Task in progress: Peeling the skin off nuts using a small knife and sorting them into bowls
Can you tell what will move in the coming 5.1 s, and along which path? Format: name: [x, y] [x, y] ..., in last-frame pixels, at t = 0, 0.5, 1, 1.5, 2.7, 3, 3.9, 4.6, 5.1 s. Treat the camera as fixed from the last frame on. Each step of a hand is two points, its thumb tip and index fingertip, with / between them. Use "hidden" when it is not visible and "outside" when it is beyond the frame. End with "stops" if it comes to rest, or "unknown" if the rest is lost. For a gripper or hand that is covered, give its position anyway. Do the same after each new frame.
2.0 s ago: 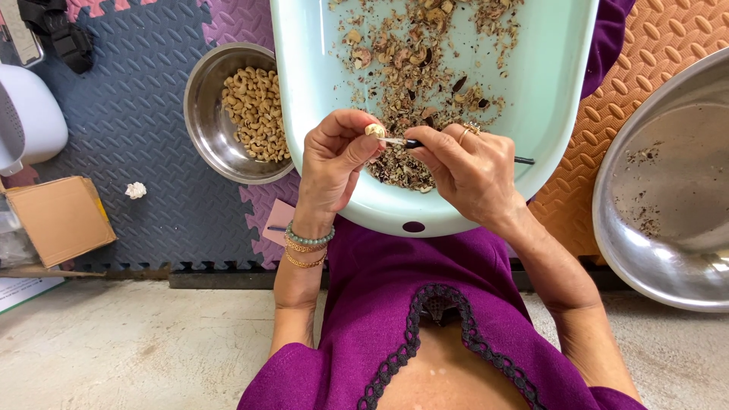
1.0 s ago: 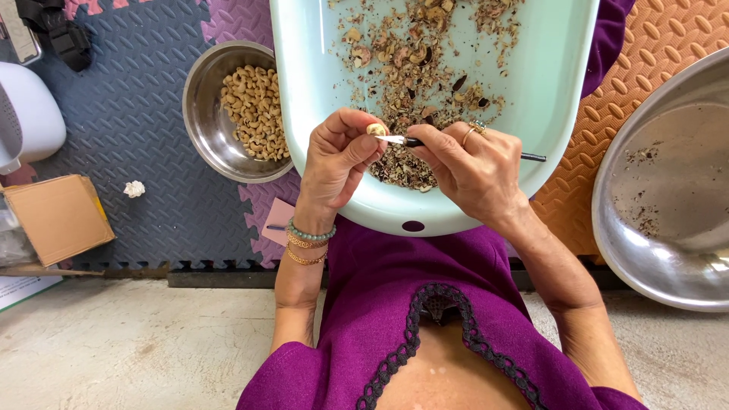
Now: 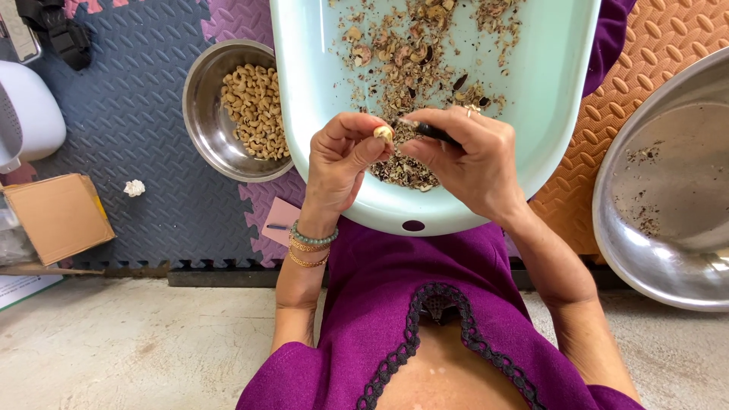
small black-handled knife: [435, 132] [431, 130] [434, 126] [440, 125] [400, 131] [403, 133] [433, 108] [458, 89] [459, 86]
pale cashew nut: [383, 134] [395, 140] [398, 134] [399, 133] [378, 117] [375, 113] [354, 113] hidden hidden
left hand: [379, 140]/[378, 124] [404, 150]/[397, 125] [397, 145]/[395, 123] [394, 141]/[392, 128] [374, 128]/[367, 120] [369, 126]/[363, 117] [351, 120]/[350, 101] outside [368, 27]/[376, 32]
right hand: [407, 142]/[409, 120] [406, 139]/[403, 140] [407, 141]/[406, 135] [412, 134]/[402, 132] [412, 135]/[393, 133] [411, 138]/[395, 119] [440, 116]/[423, 102] [453, 103]/[447, 89] [455, 99]/[447, 88]

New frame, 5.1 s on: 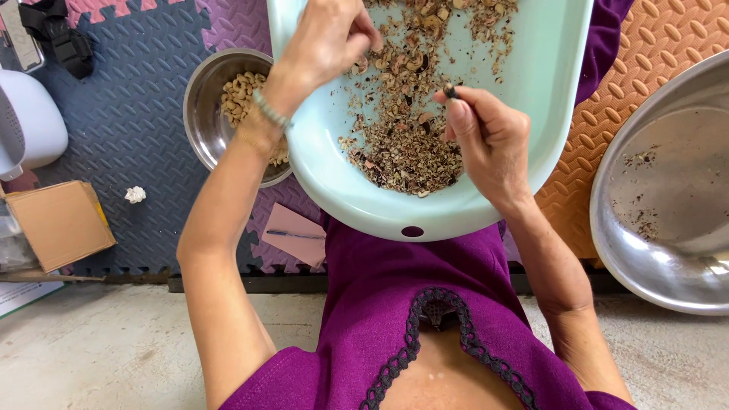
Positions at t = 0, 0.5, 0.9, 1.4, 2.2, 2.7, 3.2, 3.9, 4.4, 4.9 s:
small black-handled knife: [451, 93] [452, 109] [451, 114] [420, 132] [416, 134] [422, 131] [420, 135] [422, 141] [422, 135] [417, 123]
cashew nut with brown skin: hidden [420, 109] [417, 124] [392, 117] [393, 124] [387, 118] [396, 125] [396, 134] [395, 125] [392, 116]
left hand: [362, 35]/[369, 40] [413, 130]/[416, 103] [402, 130]/[413, 111] [377, 126]/[383, 97] [387, 144]/[387, 109] [385, 141]/[386, 106] [389, 143]/[391, 110] [395, 160]/[399, 123] [398, 148]/[395, 116] [391, 135]/[390, 105]
right hand: [447, 106]/[439, 95] [423, 118]/[430, 102] [431, 123]/[427, 121] [427, 136]/[417, 127] [429, 142]/[415, 133] [431, 137]/[417, 126] [429, 143]/[417, 133] [437, 146]/[421, 136] [431, 137]/[416, 123] [437, 121]/[420, 107]

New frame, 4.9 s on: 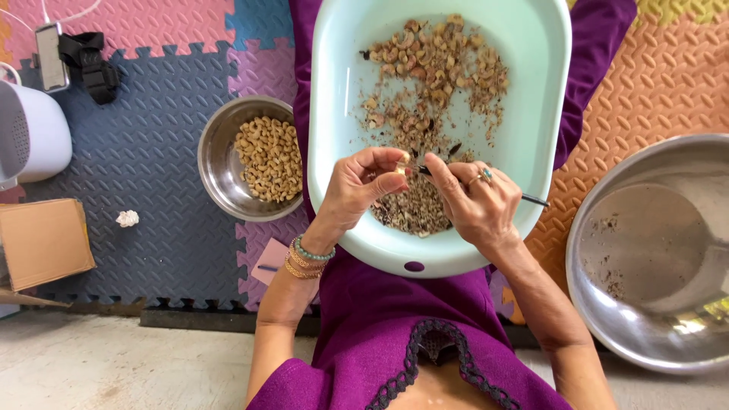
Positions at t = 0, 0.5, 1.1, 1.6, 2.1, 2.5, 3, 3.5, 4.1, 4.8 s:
small black-handled knife: [425, 171] [437, 174] [429, 179] [442, 176] [439, 174] [435, 175] [431, 180] [431, 175] [433, 171] [430, 177]
left hand: [401, 178]/[401, 155] [408, 182]/[406, 153] [407, 189]/[409, 161] [409, 184]/[407, 157] [409, 184]/[407, 158] [410, 186]/[409, 158] [410, 187]/[408, 156] [413, 186]/[407, 157] [417, 179]/[409, 150] [408, 180]/[402, 151]
right hand: [441, 171]/[429, 158] [444, 177]/[432, 170] [435, 183]/[429, 176] [447, 178]/[439, 165] [445, 178]/[438, 166] [439, 177]/[433, 168] [437, 183]/[428, 168] [444, 178]/[433, 163] [438, 173]/[432, 160] [435, 179]/[428, 168]

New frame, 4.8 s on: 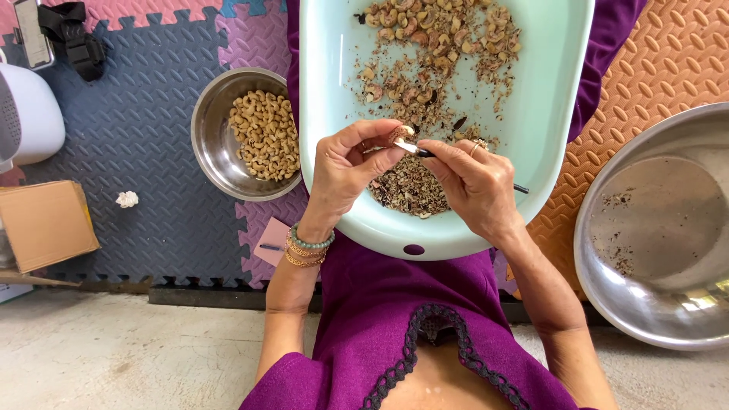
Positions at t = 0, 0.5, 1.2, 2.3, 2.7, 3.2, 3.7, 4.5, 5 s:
small black-handled knife: [425, 154] [445, 150] [461, 143] [443, 161] [441, 165] [449, 163] [446, 163] [443, 156] [425, 149]
cashew nut with brown skin: [403, 133] [403, 131] [416, 143] [411, 138] [415, 136] [412, 143] [407, 142] [409, 148] [397, 132]
left hand: [401, 158]/[394, 125] [401, 150]/[400, 126] [409, 157]/[414, 141] [411, 156]/[410, 134] [415, 161]/[415, 130] [418, 164]/[411, 132] [405, 150]/[404, 134] [403, 155]/[401, 139] [398, 149]/[385, 134]
right hand: [430, 156]/[423, 144] [438, 153]/[436, 136] [431, 147]/[423, 135] [429, 146]/[422, 136] [427, 147]/[419, 133] [430, 146]/[418, 133] [426, 153]/[415, 139] [423, 151]/[413, 133] [431, 153]/[418, 129]

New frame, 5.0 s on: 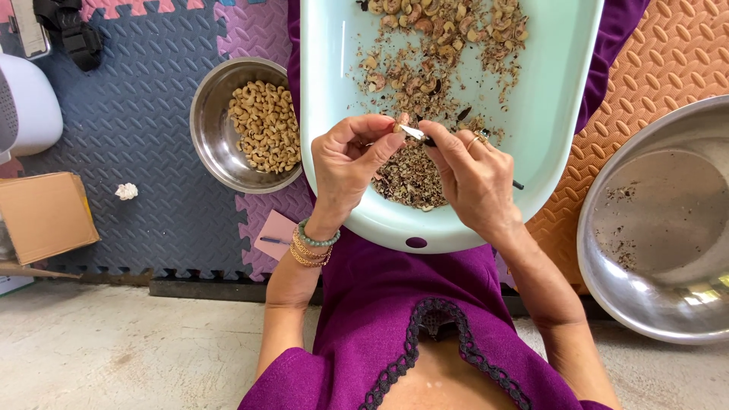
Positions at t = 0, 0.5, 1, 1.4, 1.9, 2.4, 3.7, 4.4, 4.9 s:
small black-handled knife: [429, 141] [425, 145] [426, 148] [433, 132] [431, 150] [425, 155] [430, 142] [422, 149] [417, 148]
cashew nut with brown skin: [401, 123] [398, 123] [400, 127] [409, 140] [403, 132] [404, 135] [403, 144] [394, 131] [388, 135]
left hand: [402, 141]/[389, 126] [400, 139]/[387, 125] [399, 144]/[386, 128] [403, 152]/[395, 143] [403, 151]/[389, 132] [397, 150]/[388, 133] [406, 158]/[394, 139] [396, 153]/[384, 139] [390, 154]/[380, 141]
right hand: [436, 145]/[423, 121] [430, 149]/[417, 133] [433, 150]/[417, 135] [440, 137]/[426, 123] [437, 153]/[420, 137] [430, 158]/[417, 141] [422, 144]/[414, 129] [428, 153]/[415, 134] [422, 150]/[409, 138]

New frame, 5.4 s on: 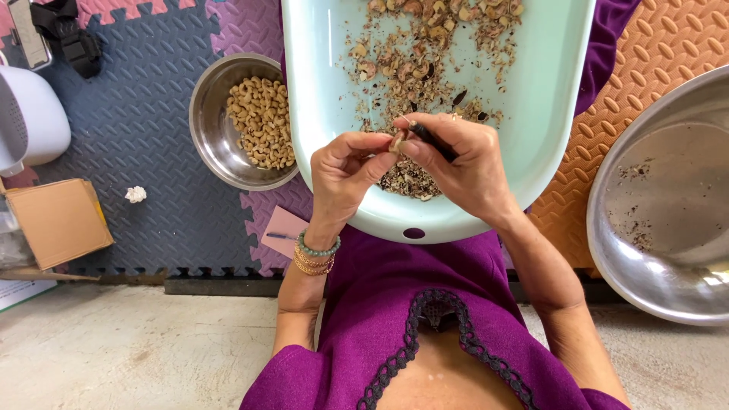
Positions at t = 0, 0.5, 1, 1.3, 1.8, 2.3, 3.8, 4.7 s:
small black-handled knife: [428, 137] [418, 147] [413, 147] [415, 127] [411, 147] [409, 144] [415, 154] [416, 156]
cashew nut with brown skin: [398, 141] [392, 131] [386, 129] [400, 145] [386, 124] [382, 126] [384, 136] [394, 144]
left hand: [396, 159]/[388, 141] [388, 154]/[378, 140] [389, 151]/[375, 142] [397, 165]/[387, 156] [379, 140]/[369, 127] [378, 146]/[367, 135] [378, 147]/[375, 125] [388, 160]/[382, 137]
right hand: [405, 142]/[398, 125] [424, 151]/[410, 134] [418, 150]/[406, 133] [424, 131]/[410, 119] [415, 150]/[403, 134] [416, 145]/[405, 126] [420, 156]/[407, 142] [422, 157]/[409, 145]

